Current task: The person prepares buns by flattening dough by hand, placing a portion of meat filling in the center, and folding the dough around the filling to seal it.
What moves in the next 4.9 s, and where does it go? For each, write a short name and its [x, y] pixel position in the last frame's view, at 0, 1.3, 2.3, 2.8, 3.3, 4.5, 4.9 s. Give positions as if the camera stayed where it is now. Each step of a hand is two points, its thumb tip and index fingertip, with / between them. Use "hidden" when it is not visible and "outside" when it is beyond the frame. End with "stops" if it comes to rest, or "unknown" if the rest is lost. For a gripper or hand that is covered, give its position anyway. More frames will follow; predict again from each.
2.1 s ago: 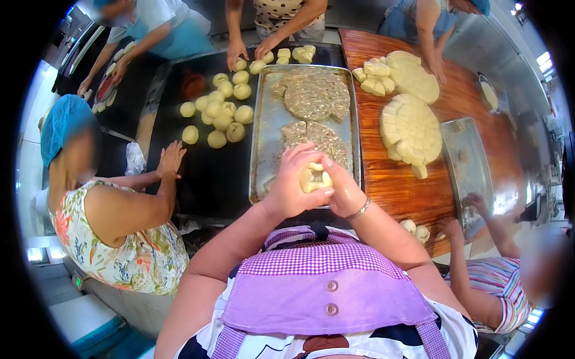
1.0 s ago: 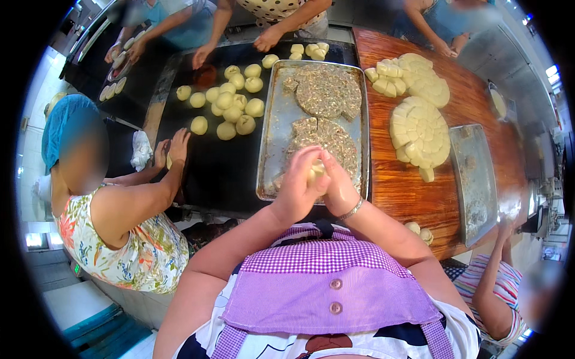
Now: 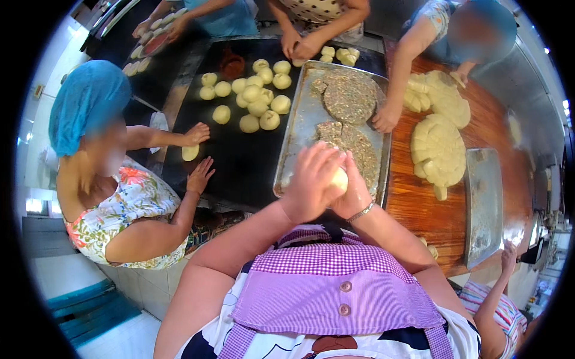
filled dough bun: [335, 180] [213, 106] stops
pale dough piece: [440, 192] [440, 192] [418, 188] [410, 195] [414, 199] stops
left hand: [341, 181]/[343, 157] [233, 121]/[232, 115] [273, 190]/[277, 182] [281, 185]/[285, 180] [284, 186]/[287, 182] [294, 186]/[299, 182] [295, 192]/[300, 186]
right hand: [352, 152]/[320, 154] [383, 237]/[389, 234] [399, 184]/[405, 184] [379, 207]/[394, 193] [379, 211]/[392, 197] [365, 199]/[385, 186] [366, 208]/[385, 195]

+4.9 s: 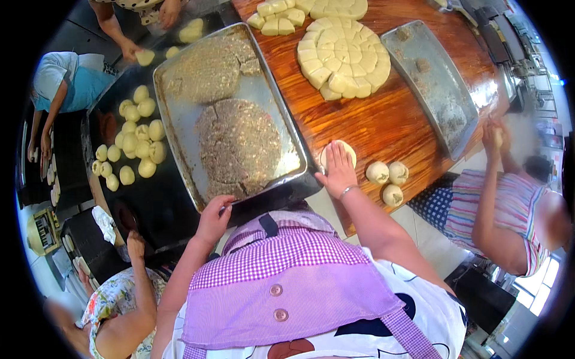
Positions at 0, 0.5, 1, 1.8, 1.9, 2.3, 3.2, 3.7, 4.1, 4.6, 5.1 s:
pale dough piece: [339, 156] [335, 156] [234, 205] [192, 248] [192, 247] [181, 221] [220, 193] [219, 186] [223, 186] [215, 194] [204, 188]
portion of meat filling: [225, 189] [225, 189] [225, 189] [217, 183] [217, 185] [194, 200] [239, 183] [235, 175] [237, 181] [229, 185] [219, 183]
left hand: [230, 208]/[231, 199] [216, 194]/[218, 185] [195, 207]/[212, 200] [184, 244]/[200, 226] [184, 244]/[200, 226] [174, 212]/[192, 195] [231, 176]/[235, 166] [218, 174]/[224, 159] [228, 173]/[229, 164] [228, 183]/[217, 162] [203, 175]/[211, 155]
right hand: [316, 171]/[328, 144] [341, 157]/[347, 155] [253, 202]/[251, 193] [222, 196]/[222, 186] [221, 198]/[220, 188] [200, 214]/[185, 193] [245, 165]/[232, 160] [249, 152]/[234, 151] [236, 173]/[228, 162] [240, 159]/[229, 151] [225, 163]/[218, 153]

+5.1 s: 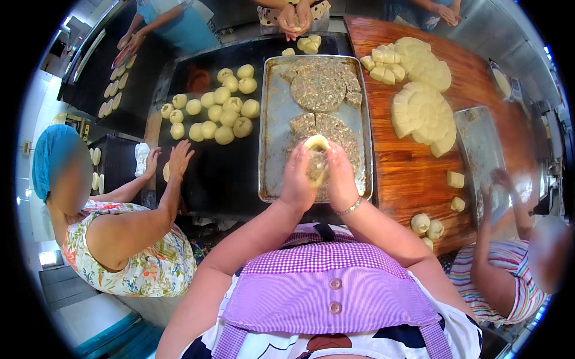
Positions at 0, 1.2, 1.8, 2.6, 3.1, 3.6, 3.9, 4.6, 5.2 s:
pale dough piece: [316, 157] [330, 165] [333, 173] [333, 191] [328, 208] [327, 208] [325, 217] [326, 201] [309, 212]
portion of meat filling: [316, 163] [328, 162] [332, 167] [329, 187] [323, 205] hidden hidden hidden hidden
left hand: [307, 150]/[317, 139] [305, 151]/[322, 142] [322, 166]/[323, 146] [342, 215]/[333, 161] [344, 217]/[336, 177] [342, 227]/[330, 176] [334, 224]/[335, 181] [340, 208]/[323, 163] [326, 207]/[323, 186]
right hand: [332, 149]/[324, 140] [323, 159]/[326, 148] [323, 172]/[329, 156] [340, 177]/[318, 167] [335, 190]/[313, 172] [325, 191]/[311, 174] [339, 182]/[305, 181] [348, 160]/[312, 161] [332, 159]/[297, 164]

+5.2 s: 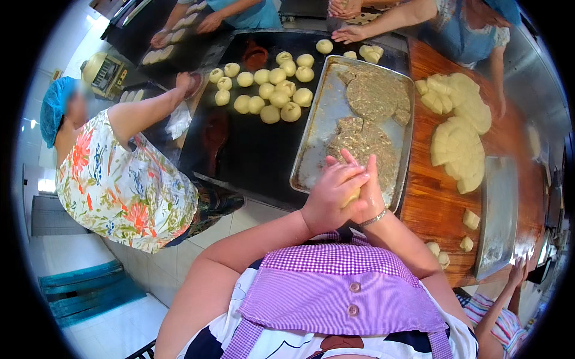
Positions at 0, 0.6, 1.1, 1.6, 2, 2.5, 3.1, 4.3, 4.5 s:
pale dough piece: [349, 193] [227, 104] [241, 92] [228, 99] stops
pale dough piece: hidden hidden [438, 154] [439, 157] [435, 156] [413, 210] [408, 213] stops
left hand: [361, 196]/[364, 176] [216, 95]/[222, 90] [247, 90]/[243, 85] [278, 181]/[281, 170] [280, 190]/[284, 181] [305, 190]/[310, 184] [310, 191]/[314, 187] [310, 197]/[315, 191] [315, 190]/[321, 182]
right hand: [375, 155]/[338, 152] [381, 175]/[371, 176] [414, 196]/[409, 200] [427, 152]/[441, 162] [421, 150]/[432, 156] [398, 216]/[416, 209] [402, 198]/[417, 190] [409, 220]/[424, 219] [406, 220]/[410, 220]

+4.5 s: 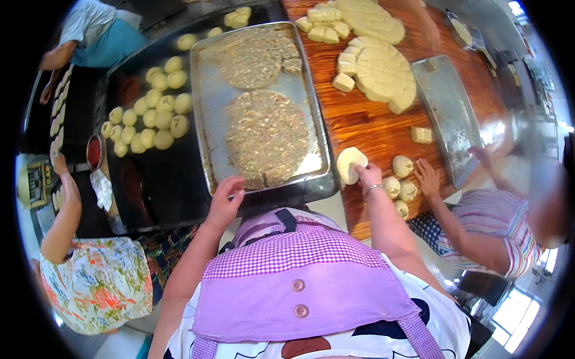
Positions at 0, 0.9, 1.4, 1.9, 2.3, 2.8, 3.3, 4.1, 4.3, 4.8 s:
pale dough piece: [351, 165] [204, 223] [209, 218] [202, 213] [203, 205] [204, 191] [205, 184] [208, 184] [206, 186] [197, 189]
portion of meat filling: [252, 181] [252, 181] [255, 181] [252, 179] [255, 176] [256, 176] [266, 176] [261, 175] [246, 173] [241, 169]
left hand: [241, 191]/[242, 180] [182, 213]/[200, 197] [196, 204]/[216, 191] [195, 198]/[211, 188] [197, 191]/[214, 182] [197, 178]/[217, 172] [195, 171]/[217, 167] [199, 171]/[221, 169] [195, 173]/[216, 169] [188, 179]/[208, 172]
right hand: [356, 167]/[361, 164] [279, 190]/[278, 179] [271, 192]/[273, 168] [272, 192]/[266, 169] [266, 193]/[265, 163] [262, 193]/[262, 160] [276, 199]/[286, 182] [265, 188]/[285, 182] [257, 187]/[269, 177] [246, 172]/[257, 178]

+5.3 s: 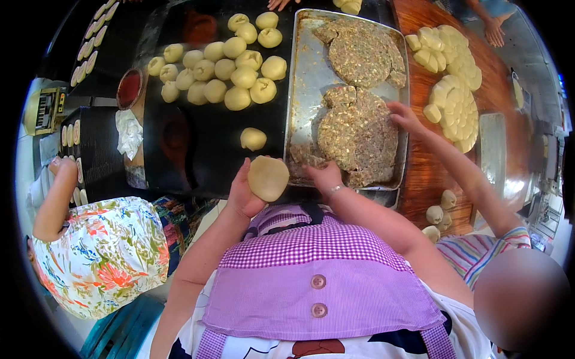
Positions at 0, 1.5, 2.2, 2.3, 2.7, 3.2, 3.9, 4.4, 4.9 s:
pale dough piece: [268, 178] [334, 152] [338, 114] [335, 119] [333, 119] [364, 122] [398, 120] [406, 142] [399, 156]
portion of meat filling: [305, 160] [339, 162] [336, 126] [337, 131] [338, 127] [365, 122] [400, 118] [405, 140] [398, 151]
left hand: [246, 157]/[271, 155] [330, 133]/[338, 127] [328, 107]/[337, 97] [329, 114]/[337, 104] [336, 110]/[338, 96] [355, 104]/[354, 90] [382, 97]/[392, 88] [388, 121]/[403, 112] [390, 125]/[408, 133]
right hand: [303, 167]/[316, 166] [346, 133]/[333, 122] [347, 108]/[343, 92] [343, 112]/[340, 97] [365, 109]/[354, 96] [379, 106]/[369, 95] [416, 114]/[406, 97] [411, 133]/[409, 116] [401, 149]/[407, 128]

